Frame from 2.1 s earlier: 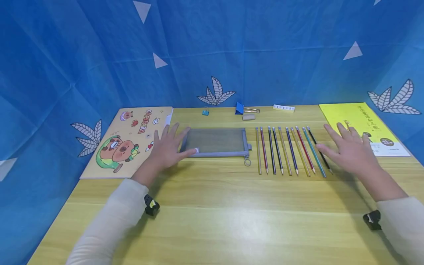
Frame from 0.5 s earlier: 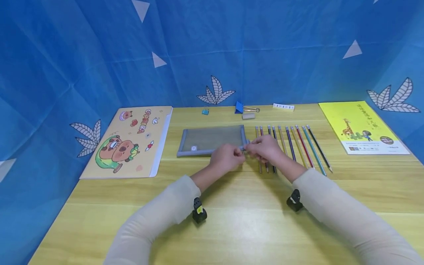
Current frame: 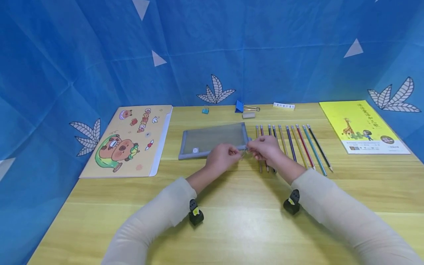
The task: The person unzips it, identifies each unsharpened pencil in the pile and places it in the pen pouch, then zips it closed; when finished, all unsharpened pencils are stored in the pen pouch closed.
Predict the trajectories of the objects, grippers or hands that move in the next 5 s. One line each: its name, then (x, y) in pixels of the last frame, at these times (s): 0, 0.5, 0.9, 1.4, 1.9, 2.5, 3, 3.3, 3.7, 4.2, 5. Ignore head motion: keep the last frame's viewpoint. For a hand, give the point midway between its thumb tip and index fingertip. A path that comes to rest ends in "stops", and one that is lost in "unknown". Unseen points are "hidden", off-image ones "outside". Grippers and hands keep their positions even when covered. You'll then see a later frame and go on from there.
gray mesh zipper pen pouch: (214, 139) (216, 137) (217, 137) (215, 137) (213, 138) (214, 139) (214, 143) (212, 148) (207, 153) (202, 148) (204, 148)
left hand: (242, 155) (228, 155) (202, 153) (175, 152) (169, 152) (182, 151) (211, 157) (209, 157) (206, 148) (201, 141) (203, 141)
right hand: (249, 146) (250, 145) (250, 143) (251, 140) (249, 139) (248, 141) (247, 143) (246, 143) (261, 132) (306, 125) (316, 141)

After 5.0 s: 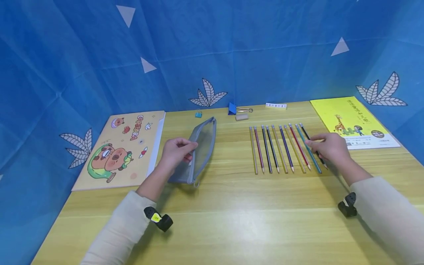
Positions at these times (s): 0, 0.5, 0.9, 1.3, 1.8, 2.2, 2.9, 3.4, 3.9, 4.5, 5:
teal unsharpened pencil: (309, 149) (309, 149) (309, 150) (307, 146) (283, 135) (255, 132) (221, 134) (210, 141) hidden hidden hidden
right hand: (308, 140) (306, 147) (306, 149) (305, 144) (282, 132) (255, 131) (222, 135) (210, 149) (219, 145) (281, 131) (295, 137)

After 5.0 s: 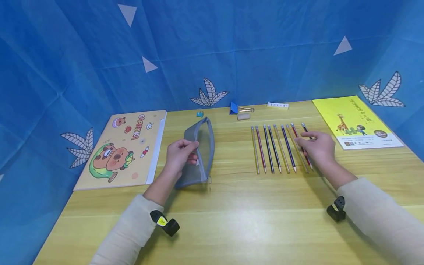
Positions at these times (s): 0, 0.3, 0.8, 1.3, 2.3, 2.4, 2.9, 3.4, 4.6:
yellow unsharpened pencil: (297, 149) (297, 149) (300, 147) (302, 148) (267, 130) (261, 130) (229, 132) (211, 139) hidden
right hand: (298, 137) (298, 142) (296, 146) (297, 147) (266, 131) (261, 131) (230, 133) (211, 147) (254, 137)

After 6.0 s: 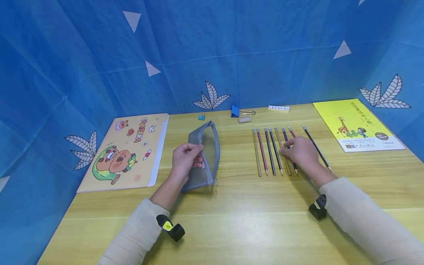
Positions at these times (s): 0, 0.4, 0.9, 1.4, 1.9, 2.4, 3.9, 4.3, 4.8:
yellow unsharpened pencil: (283, 152) (283, 152) (276, 144) (249, 136) (223, 138) (212, 142) hidden hidden hidden
right hand: (283, 149) (282, 152) (277, 144) (249, 137) (224, 141) (212, 152) (266, 141) (268, 146) (269, 150)

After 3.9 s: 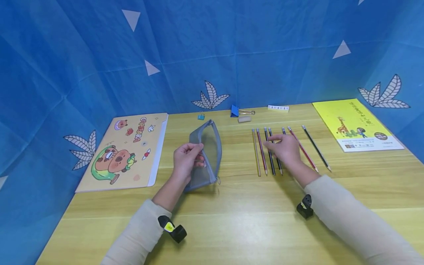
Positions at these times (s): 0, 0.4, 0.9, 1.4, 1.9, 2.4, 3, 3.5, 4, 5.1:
dark blue unsharpened pencil: (270, 155) (270, 155) (270, 152) (269, 153) (257, 140) (232, 135) (215, 141) hidden hidden hidden
right hand: (266, 140) (268, 145) (269, 150) (268, 152) (256, 140) (232, 135) (215, 150) (212, 153) (243, 140) (256, 149)

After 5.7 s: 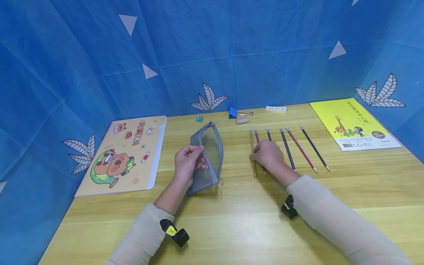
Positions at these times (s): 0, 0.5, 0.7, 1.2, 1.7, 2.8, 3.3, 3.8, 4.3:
gray mesh zipper pen pouch: (206, 158) (206, 158) (206, 158) (206, 158) (207, 158) (209, 156) (207, 155) (207, 152) (208, 148)
yellow unsharpened pencil: (253, 154) (251, 151) (245, 143) (228, 136) (216, 142) hidden hidden hidden hidden
left hand: (204, 148) (204, 148) (204, 148) (205, 148) (206, 148) (203, 145) (200, 144) (200, 144) (214, 174)
right hand: (252, 155) (250, 150) (245, 144) (227, 139) (216, 153) (221, 158) (224, 181) (222, 177) (222, 170)

